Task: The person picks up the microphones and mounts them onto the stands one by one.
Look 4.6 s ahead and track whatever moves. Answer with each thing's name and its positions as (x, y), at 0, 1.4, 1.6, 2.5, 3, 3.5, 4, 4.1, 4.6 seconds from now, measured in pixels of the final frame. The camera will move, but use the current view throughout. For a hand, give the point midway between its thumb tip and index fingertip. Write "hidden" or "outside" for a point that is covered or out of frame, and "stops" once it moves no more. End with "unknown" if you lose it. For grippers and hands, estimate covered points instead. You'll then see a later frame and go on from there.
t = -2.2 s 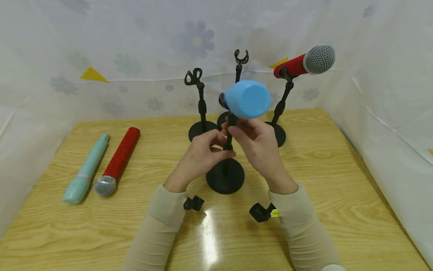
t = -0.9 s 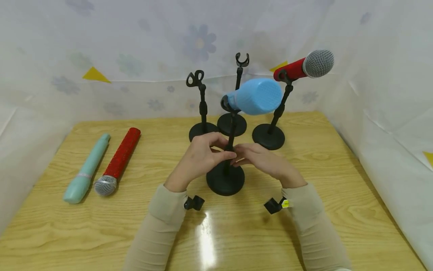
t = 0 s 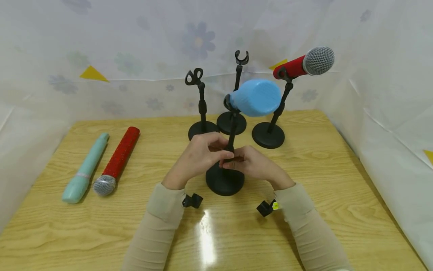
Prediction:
blue microphone: (253, 98) (252, 99) (253, 99) (289, 87) (303, 82) (311, 79) (315, 78) stops
black microphone stand: (229, 151) (230, 151) (230, 151) (253, 140) (263, 136) (269, 134) stops
left hand: (235, 152) (224, 179) (223, 176) (241, 167) (250, 162) (255, 161) (258, 160) (259, 161) (239, 153)
right hand: (225, 166) (233, 180) (234, 180) (252, 170) (260, 166) (265, 163) (268, 161) (268, 162) (256, 164)

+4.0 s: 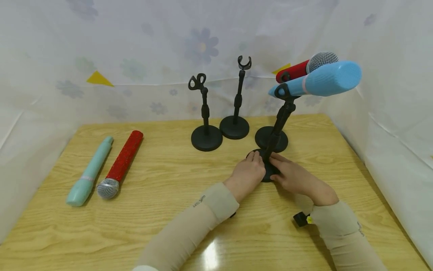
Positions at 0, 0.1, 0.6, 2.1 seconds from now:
left hand: (261, 164) (261, 165) (242, 157) unknown
right hand: (271, 166) (271, 166) (259, 169) unknown

